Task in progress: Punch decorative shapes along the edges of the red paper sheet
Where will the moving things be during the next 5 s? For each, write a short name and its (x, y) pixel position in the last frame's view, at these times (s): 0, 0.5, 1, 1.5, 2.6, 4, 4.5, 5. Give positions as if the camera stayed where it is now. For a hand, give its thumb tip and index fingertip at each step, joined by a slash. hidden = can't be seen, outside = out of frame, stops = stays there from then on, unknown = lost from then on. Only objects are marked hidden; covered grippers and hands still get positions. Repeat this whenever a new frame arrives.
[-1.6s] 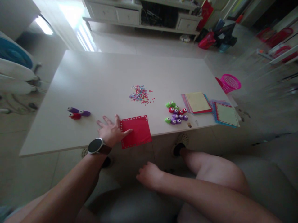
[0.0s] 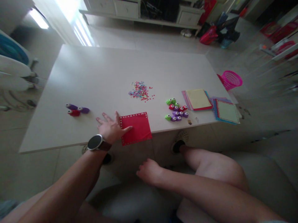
red paper sheet: (136, 128) (136, 128) (136, 128) (136, 128) (136, 128) (136, 135) (141, 131) (141, 134)
purple craft punch: (174, 118) (174, 118) (174, 118) (174, 118) (174, 118) (164, 125) (156, 125) (155, 127)
left hand: (132, 127)/(115, 112) (131, 127)/(115, 112) (132, 127)/(115, 112) (133, 126)/(115, 111) (130, 127)/(116, 112) (138, 129)/(139, 124) (142, 127)/(144, 126) (142, 127)/(145, 122)
right hand: (144, 177)/(143, 177) (143, 178)/(143, 178) (143, 178)/(143, 178) (144, 176)/(143, 177) (178, 118)/(175, 117) (166, 125)/(162, 126) (157, 127)/(156, 126) (156, 129)/(154, 128)

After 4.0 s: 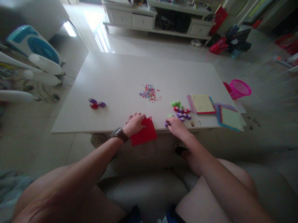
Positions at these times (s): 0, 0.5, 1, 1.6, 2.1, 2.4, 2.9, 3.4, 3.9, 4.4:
red paper sheet: (142, 131) (147, 127) (147, 130) (146, 131) (145, 133) (146, 132) (145, 132) (145, 132) (145, 131) (142, 130)
purple craft punch: (168, 124) (160, 123) (160, 124) (158, 125) (157, 125) (157, 124) (157, 123) (157, 121) (162, 119) (167, 119)
left hand: (144, 125)/(145, 121) (148, 123)/(150, 123) (148, 123)/(151, 119) (148, 123)/(151, 118) (149, 123)/(149, 124) (149, 123)/(149, 124) (156, 121)/(150, 123) (156, 121)/(150, 121) (149, 125)/(150, 123) (144, 132)/(147, 125)
right hand: (170, 125)/(166, 125) (162, 124)/(160, 123) (161, 126)/(159, 125) (158, 127)/(155, 125) (157, 124)/(157, 125) (156, 123)/(155, 124) (155, 123)/(156, 123) (155, 124)/(156, 123) (160, 122)/(159, 119) (167, 120)/(166, 120)

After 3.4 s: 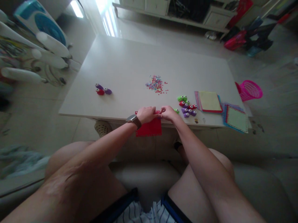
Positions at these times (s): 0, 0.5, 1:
purple craft punch: (161, 115) (167, 113) (172, 114)
left hand: (161, 114)/(154, 114) (153, 117)/(154, 115) (147, 123)/(151, 117)
right hand: (159, 117)/(160, 116) (164, 116)/(164, 112) (171, 115)/(170, 114)

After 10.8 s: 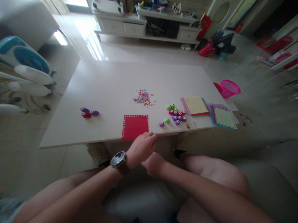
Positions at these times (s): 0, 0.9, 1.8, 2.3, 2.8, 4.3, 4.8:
red paper sheet: (136, 127) (136, 128) (139, 135) (140, 136) stops
green craft punch: (167, 121) (167, 121) (162, 125) (157, 125) (155, 127) (153, 128) (153, 129)
left hand: (154, 142)/(156, 143) (143, 142)/(147, 136) (140, 131)/(143, 125) (141, 132)/(144, 125) (141, 132)/(146, 128) (143, 130)/(146, 127) (145, 132)/(147, 130)
right hand: (147, 169)/(144, 166) (157, 134)/(157, 127) (163, 127)/(161, 123) (160, 127)/(156, 124) (159, 128)/(154, 126) (153, 128)/(152, 126) (153, 128)/(152, 127)

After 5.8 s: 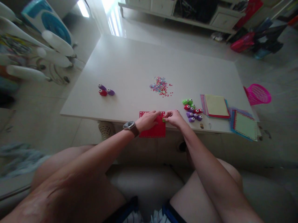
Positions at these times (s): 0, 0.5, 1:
green craft punch: (164, 120) (168, 117) (175, 114)
right hand: (164, 120)/(164, 119) (167, 116)/(167, 115) (175, 116)/(172, 113)

